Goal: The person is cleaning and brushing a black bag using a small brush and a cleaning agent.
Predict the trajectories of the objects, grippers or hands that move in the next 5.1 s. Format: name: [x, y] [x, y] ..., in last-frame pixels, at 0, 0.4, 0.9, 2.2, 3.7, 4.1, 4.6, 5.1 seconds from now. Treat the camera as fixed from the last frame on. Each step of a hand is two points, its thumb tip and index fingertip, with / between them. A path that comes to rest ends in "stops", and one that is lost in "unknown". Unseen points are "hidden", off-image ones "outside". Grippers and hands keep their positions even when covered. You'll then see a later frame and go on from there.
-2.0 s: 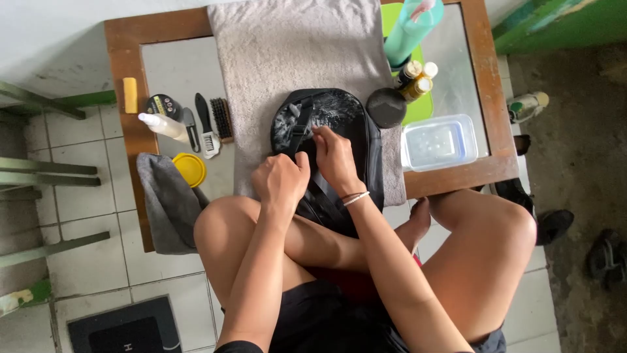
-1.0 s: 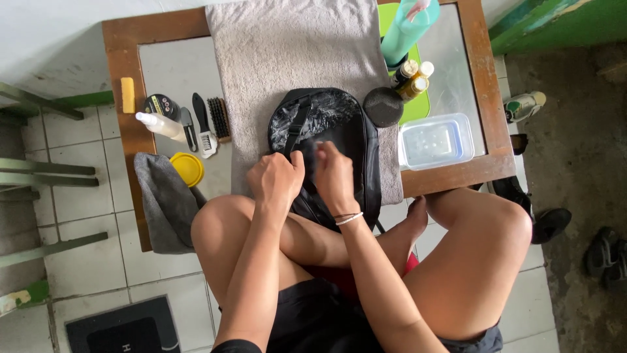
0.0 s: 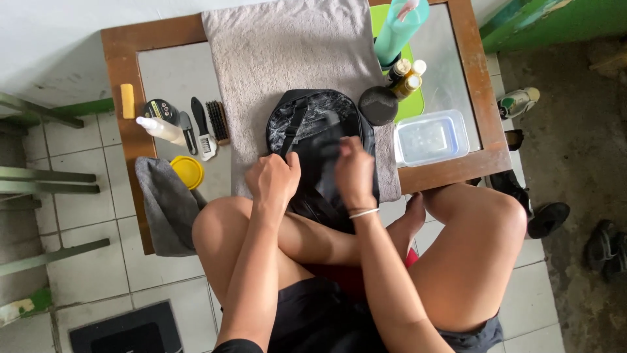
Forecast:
small clear-handled toothbrush: [338, 129] [344, 128] [350, 123] [293, 145] [305, 139] [311, 144] [330, 128] [344, 110]
right hand: [346, 151]/[340, 147] [354, 149]/[349, 145] [356, 146]/[351, 141] [304, 150]/[301, 146] [314, 142]/[315, 145] [323, 147]/[322, 150] [345, 126]/[346, 130] [356, 119]/[363, 120]

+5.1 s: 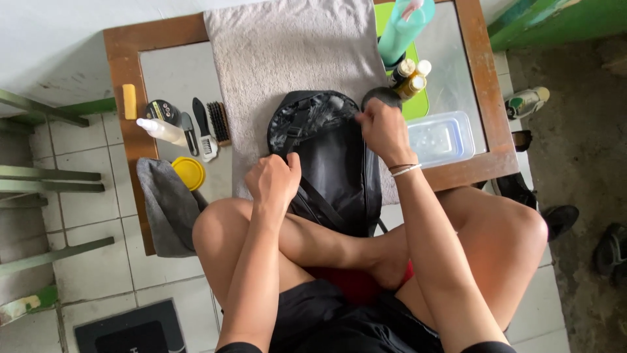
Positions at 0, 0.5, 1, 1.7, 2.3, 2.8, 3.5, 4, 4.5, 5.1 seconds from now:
small clear-handled toothbrush: [347, 109] [359, 106] [348, 112] [317, 113] [317, 126] [298, 127] [301, 123] [313, 125] [422, 146] [425, 150]
right hand: [359, 118]/[366, 119] [369, 115]/[377, 120] [357, 127]/[358, 120] [322, 132]/[322, 132] [329, 135]/[326, 134] [311, 139]/[309, 139] [313, 131]/[315, 133] [321, 135]/[322, 137] [422, 156]/[424, 147] [432, 164]/[434, 157]

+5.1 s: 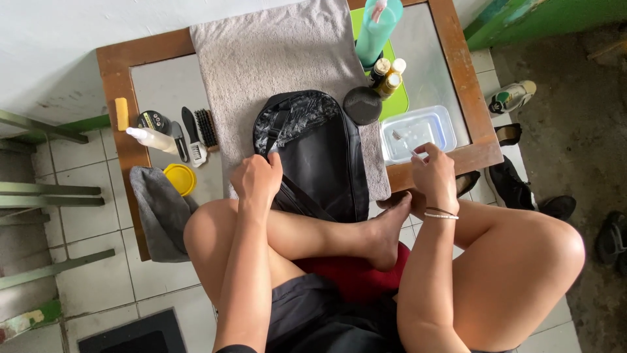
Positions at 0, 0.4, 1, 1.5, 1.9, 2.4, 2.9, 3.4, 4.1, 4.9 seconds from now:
small clear-handled toothbrush: [408, 147] [355, 115] [320, 125] [339, 124] [343, 119] [316, 127] [309, 125] [288, 134] [286, 133] [295, 117]
black bag with strap: [312, 157] [311, 157] [307, 158] [306, 159] [309, 161] [311, 164] [308, 163] [310, 159] [309, 160] [312, 171]
left hand: [268, 157]/[266, 177] [268, 156]/[268, 177] [269, 156]/[265, 173] [270, 157]/[267, 173] [273, 159]/[270, 175] [270, 157]/[265, 165] [272, 159]/[263, 165] [273, 161]/[267, 172] [319, 148]/[307, 151] [305, 147]/[298, 145]
right hand: [415, 159]/[416, 153] [370, 137]/[361, 126] [332, 132]/[329, 136] [346, 138]/[342, 136] [348, 133]/[347, 135] [329, 138]/[328, 138] [324, 135]/[321, 137] [305, 136]/[299, 135] [293, 136]/[306, 136] [309, 121]/[310, 121]

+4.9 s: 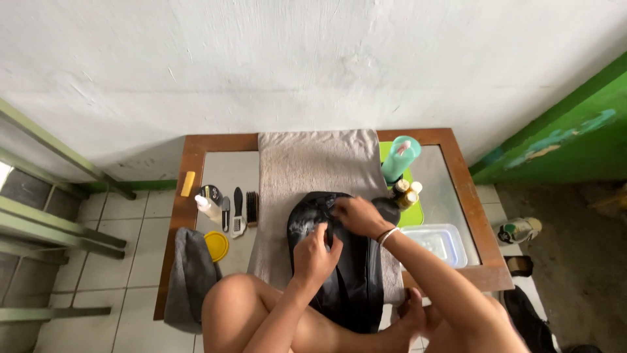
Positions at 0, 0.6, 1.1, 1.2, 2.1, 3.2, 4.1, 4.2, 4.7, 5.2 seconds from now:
small clear-handled toothbrush: [327, 210] [345, 208] [362, 208] [365, 205] [367, 212] [332, 213] [318, 211] [317, 210] [324, 207] [342, 204]
left hand: [333, 236]/[327, 233] [323, 236]/[313, 239] [320, 233]/[310, 229] [321, 233]/[311, 230] [321, 235]/[311, 230] [335, 237]/[325, 228] [334, 239]/[326, 229] [334, 238]/[326, 229] [335, 240]/[328, 229] [331, 236]/[324, 227]
right hand: [339, 215]/[339, 215] [350, 207]/[356, 209] [368, 205]/[371, 205] [371, 202]/[372, 202] [379, 211]/[380, 210] [338, 213]/[342, 212] [331, 212]/[333, 209] [330, 211]/[333, 208] [336, 208]/[343, 206] [348, 202]/[356, 202]

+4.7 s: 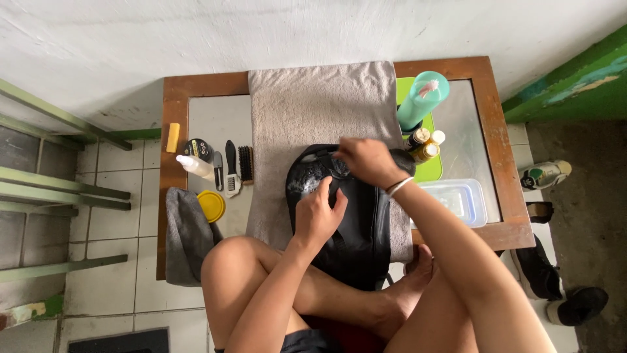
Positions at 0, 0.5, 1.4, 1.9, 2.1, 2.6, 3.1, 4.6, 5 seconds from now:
small clear-handled toothbrush: [325, 155] [345, 151] [354, 145] [456, 132] [481, 94] [442, 90] [456, 97] [341, 167] [336, 176]
left hand: [337, 192]/[329, 180] [332, 188]/[325, 178] [321, 183]/[317, 183] [328, 191]/[314, 179] [324, 191]/[312, 177] [326, 188]/[315, 177] [321, 186]/[309, 175] [310, 177]/[302, 182] [310, 178]/[301, 184]
right hand: [339, 156]/[346, 154] [352, 149]/[361, 148] [365, 142]/[373, 142] [457, 140]/[457, 124] [505, 109]/[497, 103] [455, 96]/[453, 103] [469, 104]/[464, 106] [357, 168]/[354, 168] [349, 177]/[346, 179]

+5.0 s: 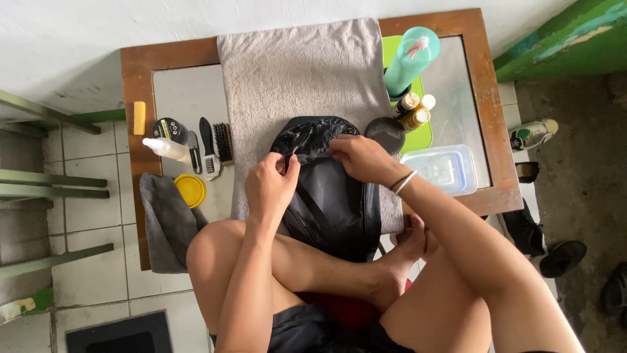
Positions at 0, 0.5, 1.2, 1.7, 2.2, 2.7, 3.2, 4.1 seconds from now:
small clear-handled toothbrush: [321, 154] [308, 150] [291, 166] [311, 155] [319, 155] [326, 149] [330, 147] [343, 146]
left hand: [294, 158]/[285, 165] [338, 189]/[325, 187] [343, 188]/[329, 201] [328, 197]/[320, 193] [281, 186]/[274, 192] [282, 183]/[277, 191] [282, 182]/[280, 191] [288, 178]/[285, 186]
right hand: [336, 155]/[333, 157] [329, 148]/[323, 148] [308, 168]/[313, 165] [328, 156]/[325, 156] [335, 157]/[339, 156] [341, 149]/[345, 150] [347, 147]/[350, 148] [356, 145]/[362, 144]

